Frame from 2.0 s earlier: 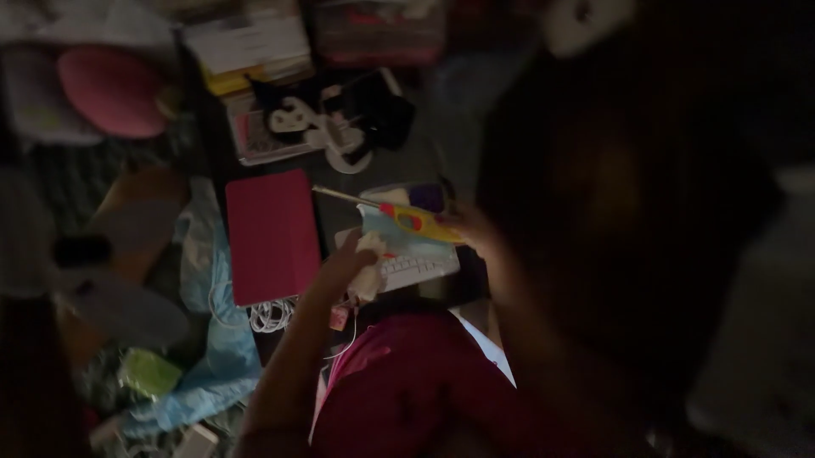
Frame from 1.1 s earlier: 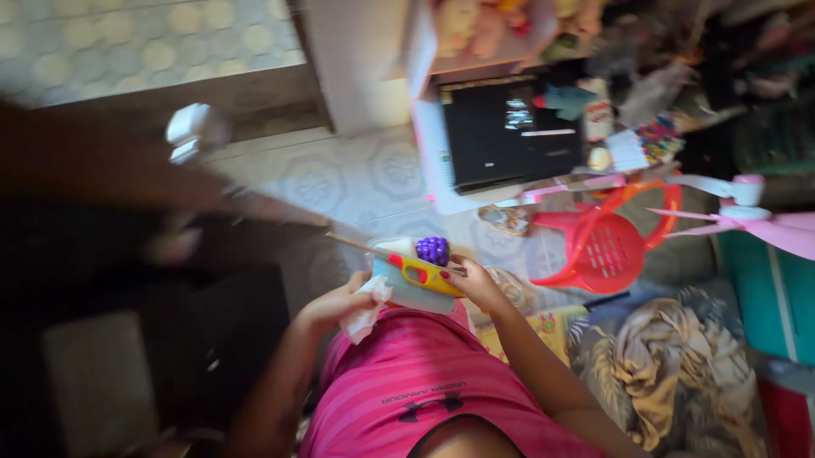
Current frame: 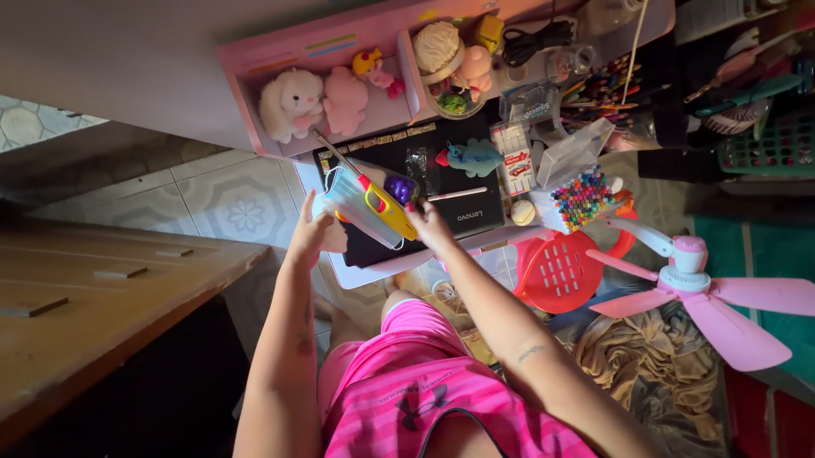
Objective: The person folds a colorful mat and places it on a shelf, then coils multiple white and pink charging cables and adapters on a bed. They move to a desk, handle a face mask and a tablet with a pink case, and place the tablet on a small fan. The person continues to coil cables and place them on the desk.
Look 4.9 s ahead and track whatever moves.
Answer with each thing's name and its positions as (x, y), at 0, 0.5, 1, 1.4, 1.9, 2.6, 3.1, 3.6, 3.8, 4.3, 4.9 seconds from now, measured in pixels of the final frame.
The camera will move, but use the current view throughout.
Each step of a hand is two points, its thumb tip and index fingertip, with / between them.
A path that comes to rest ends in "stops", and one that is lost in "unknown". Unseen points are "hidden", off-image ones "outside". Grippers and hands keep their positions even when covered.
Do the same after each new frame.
crumpled white tissue: (330, 226) (325, 260) (407, 261) (373, 242) (401, 236) hidden hidden hidden hidden hidden hidden
small clear wrapper: (418, 164) (435, 163) (426, 268) hidden hidden hidden hidden hidden hidden hidden hidden
pale pink marker: (457, 193) (457, 193) (457, 193) (454, 193) (544, 237) (620, 218) hidden hidden hidden hidden hidden
large clear box of colored markers: (577, 197) (577, 197) (577, 197) (577, 197) (577, 197) (587, 193) (575, 197) (569, 201) (570, 199) (579, 199) (595, 187)
left hand: (330, 219)/(314, 190) (327, 252)/(310, 227) (419, 259)/(410, 241) (383, 231)/(376, 222) (413, 214)/(416, 218) (553, 169)/(540, 141) (575, 210)/(579, 170) (563, 226)/(544, 201) (568, 215)/(549, 185) (562, 220)/(568, 176) (562, 213)/(565, 172)
right hand: (408, 207)/(417, 201) (445, 179)/(450, 179) (423, 291)/(418, 275) (453, 201)/(451, 190) (544, 235)/(569, 230) (619, 224)/(631, 218) (590, 219)/(618, 205) (593, 211)/(611, 193) (586, 219)/(606, 215) (579, 209)/(583, 211) (575, 212)/(565, 209)

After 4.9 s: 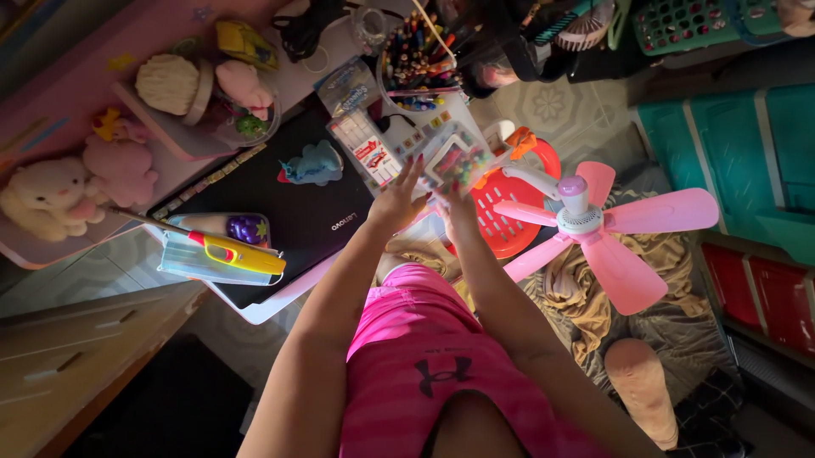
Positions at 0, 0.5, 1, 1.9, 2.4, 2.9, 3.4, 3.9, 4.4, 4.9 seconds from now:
crumpled white tissue: hidden (329, 169) (321, 195) (330, 203) (314, 221) (339, 277) (279, 328) (248, 373) (228, 392) outside
large clear box of colored markers: (451, 160) (457, 132) (457, 132) (457, 132) (457, 132) (457, 132) (457, 132) (457, 132) (457, 132) hidden
slim marker case with red label: (367, 149) (367, 149) (368, 147) (392, 145) (387, 172) (387, 172) (387, 172) (387, 172) (387, 172) hidden
clear plastic blister package: (346, 88) (346, 88) (346, 88) (346, 88) (344, 122) (348, 257) (263, 305) (212, 359) (166, 388) outside
small cream ball: (401, 200) (401, 200) (401, 200) (401, 200) (401, 200) (401, 200) (399, 192) (278, 165) hidden hidden
left hand: (424, 199)/(413, 154) (331, 140)/(321, 132) (324, 169)/(318, 155) (340, 198)/(323, 172) (322, 211)/(302, 187) (354, 275)/(352, 246) (278, 309)/(274, 290) (231, 355)/(229, 330) (191, 376)/(191, 356) outside
right hand: (452, 183)/(447, 179) (402, 184)/(416, 162) (377, 177)/(389, 133) (392, 176)/(385, 154) (367, 126)/(358, 106) (376, 247)/(371, 222) (396, 201)/(389, 175) (276, 176)/(289, 143) (230, 188)/(202, 149) outside

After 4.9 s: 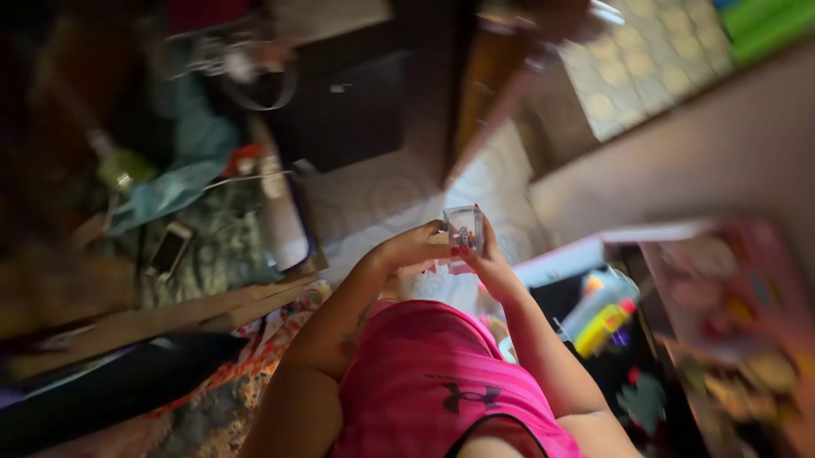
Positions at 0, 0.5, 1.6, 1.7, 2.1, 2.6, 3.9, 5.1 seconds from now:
crumpled white tissue: (418, 265) (282, 177) (225, 96) (228, 104) (223, 109) (233, 61) hidden (472, 226)
clear plastic blister package: (463, 229) (277, 132) (190, 64) (193, 72) (184, 81) (248, 28) outside outside
tablet with pink cover: (204, 13) (204, 13) outside outside outside outside (372, 68) (508, 211)
left hand: (456, 251)/(457, 235) (285, 150)/(288, 149) (200, 76)/(214, 85) (203, 85)/(217, 92) (190, 95)/(211, 97) (211, 32)/(233, 34) (362, 52)/(361, 71) (479, 251)/(474, 212)
right hand: (466, 249)/(479, 217) (360, 107)/(357, 86) outside/(274, 2) outside/(256, 5) outside outside (428, 109)/(398, 98) (493, 247)/(481, 238)

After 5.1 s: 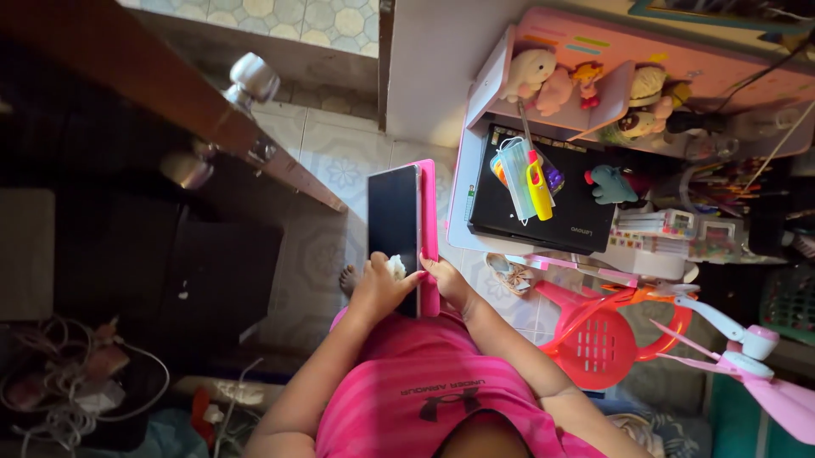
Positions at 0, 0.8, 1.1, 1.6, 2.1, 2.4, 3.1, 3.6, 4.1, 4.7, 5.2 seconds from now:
crumpled white tissue: (396, 266) hidden hidden (466, 279) (459, 267) (452, 263) (299, 318) (148, 391) outside outside hidden
tablet with pink cover: (401, 238) (458, 231) (521, 270) (592, 272) (579, 229) (582, 221) (527, 266) hidden hidden hidden hidden
left hand: (422, 275)/(385, 254) (423, 225)/(433, 229) (478, 236)/(462, 236) (491, 260)/(483, 270) (477, 242)/(474, 255) (469, 236)/(465, 244) (274, 293)/(291, 286) (101, 385)/(123, 370) (57, 443)/(62, 439) (39, 353)/(16, 374) outside
right hand: (425, 254)/(412, 259) (520, 280)/(530, 256) (522, 308)/(533, 281) (586, 302)/(593, 288) (574, 253)/(589, 248) (585, 244)/(595, 238) (364, 261)/(355, 257) (164, 304)/(155, 305) (38, 374)/(60, 381) outside outside/(1, 319)

